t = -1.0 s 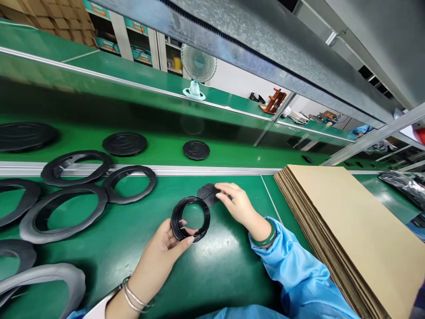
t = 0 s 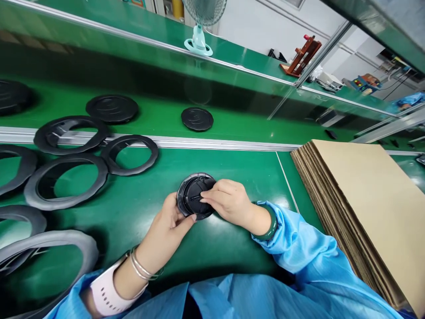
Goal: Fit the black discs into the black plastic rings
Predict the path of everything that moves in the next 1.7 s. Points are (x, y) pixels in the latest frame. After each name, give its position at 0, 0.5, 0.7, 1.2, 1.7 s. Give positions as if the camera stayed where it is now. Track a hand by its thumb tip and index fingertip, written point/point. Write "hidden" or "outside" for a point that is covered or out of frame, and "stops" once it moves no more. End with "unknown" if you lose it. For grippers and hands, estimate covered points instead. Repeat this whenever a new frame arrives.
right hand: (204, 200)/(201, 198) (204, 200)/(202, 200) (202, 201)/(202, 199) (202, 201)/(202, 200) (202, 201)/(195, 191)

